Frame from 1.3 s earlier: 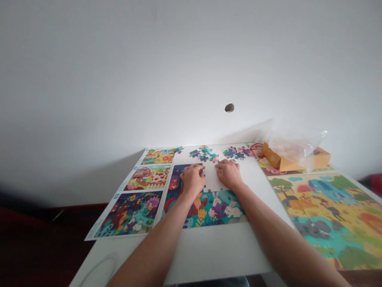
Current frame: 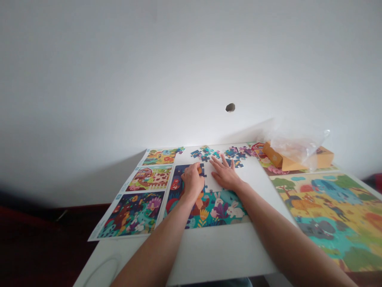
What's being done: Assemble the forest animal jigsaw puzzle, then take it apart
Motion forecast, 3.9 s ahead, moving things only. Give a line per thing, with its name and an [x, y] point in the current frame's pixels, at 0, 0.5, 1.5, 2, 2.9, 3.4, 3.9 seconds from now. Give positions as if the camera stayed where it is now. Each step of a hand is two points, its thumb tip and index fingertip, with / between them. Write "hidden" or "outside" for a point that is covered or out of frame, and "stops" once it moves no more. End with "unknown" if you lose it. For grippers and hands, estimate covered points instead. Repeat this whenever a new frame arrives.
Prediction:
teal patterned puzzle piece: hidden hidden [211, 159] [211, 163] [215, 165] [212, 168] [212, 168]

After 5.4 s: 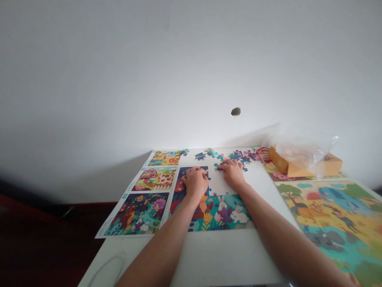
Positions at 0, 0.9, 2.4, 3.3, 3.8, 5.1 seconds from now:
blue and teal edge puzzle piece: hidden hidden hidden [233, 164] [211, 162] [213, 160]
left hand: [203, 177]/[207, 175] [200, 179]/[204, 172] [200, 180]/[204, 173] [200, 180]/[205, 173] [203, 161]/[207, 165] [208, 167]/[207, 158]
right hand: [225, 169]/[217, 168] [223, 169]/[222, 165] [224, 169]/[220, 165] [230, 164]/[232, 160] [222, 163]/[216, 161] [218, 168]/[217, 156]

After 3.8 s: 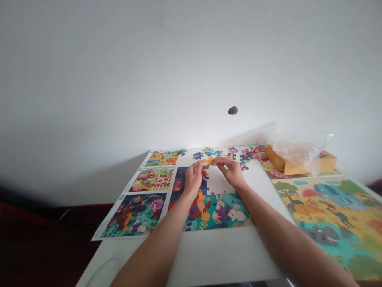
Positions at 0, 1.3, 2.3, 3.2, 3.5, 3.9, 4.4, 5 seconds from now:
blue and teal edge puzzle piece: [209, 162] [211, 160] [211, 159] [210, 160] [211, 160] [211, 160] [212, 169] [212, 169]
left hand: [201, 161]/[205, 165] [206, 166]/[204, 158] [208, 165]/[205, 158] [207, 165]/[204, 158] [206, 166]/[205, 158] [206, 166]/[205, 158] [198, 174]/[203, 169] [198, 174]/[203, 168]
right hand: [219, 163]/[214, 161] [216, 167]/[214, 156] [216, 167]/[215, 155] [215, 167]/[214, 153] [216, 166]/[214, 153] [216, 167]/[214, 153] [214, 174]/[215, 165] [215, 174]/[214, 164]

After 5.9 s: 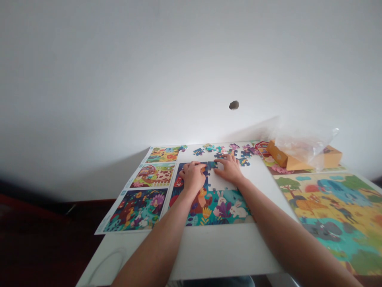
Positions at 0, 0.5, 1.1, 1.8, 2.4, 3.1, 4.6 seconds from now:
right hand: [215, 169]/[215, 160] [215, 169]/[214, 161] [216, 168]/[213, 158] [217, 168]/[214, 166] [215, 167]/[212, 164] [222, 164]/[218, 161] [225, 162]/[223, 157]

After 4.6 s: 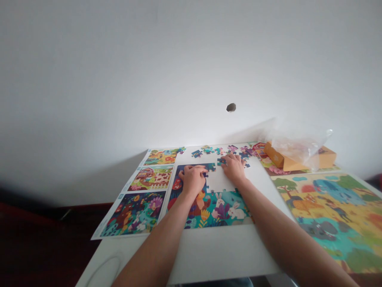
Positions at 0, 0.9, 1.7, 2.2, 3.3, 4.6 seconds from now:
purple and teal puzzle piece: [222, 161] [221, 155] [211, 161] [210, 161] [213, 164] [219, 160]
left hand: [199, 174]/[208, 172] [207, 170]/[208, 162] [205, 162]/[205, 159] [207, 165]/[207, 166] [205, 165]/[207, 162] [206, 172]/[209, 169]
right hand: [224, 164]/[221, 158] [221, 158]/[222, 154] [216, 159]/[216, 165] [216, 159]/[216, 163] [218, 159]/[216, 159] [227, 161]/[226, 157]

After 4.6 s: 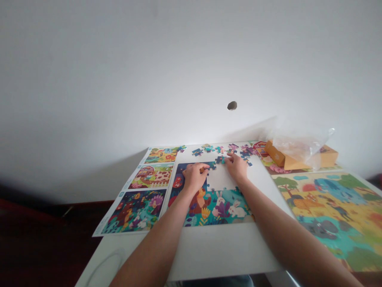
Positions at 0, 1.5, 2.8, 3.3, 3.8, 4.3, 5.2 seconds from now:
dark blue puzzle piece: hidden [230, 158] [218, 154] [224, 156] [226, 160] stops
left hand: [206, 170]/[209, 168] [199, 172]/[208, 169] [206, 170]/[208, 163] [207, 171]/[209, 166] [206, 172]/[210, 168] [198, 173]/[207, 166] [198, 173]/[206, 166]
right hand: [227, 160]/[227, 155] [231, 163]/[235, 153] [225, 157]/[223, 159] [233, 157]/[231, 158] [234, 160]/[235, 162] [238, 163]/[241, 158] [239, 159]/[238, 151]

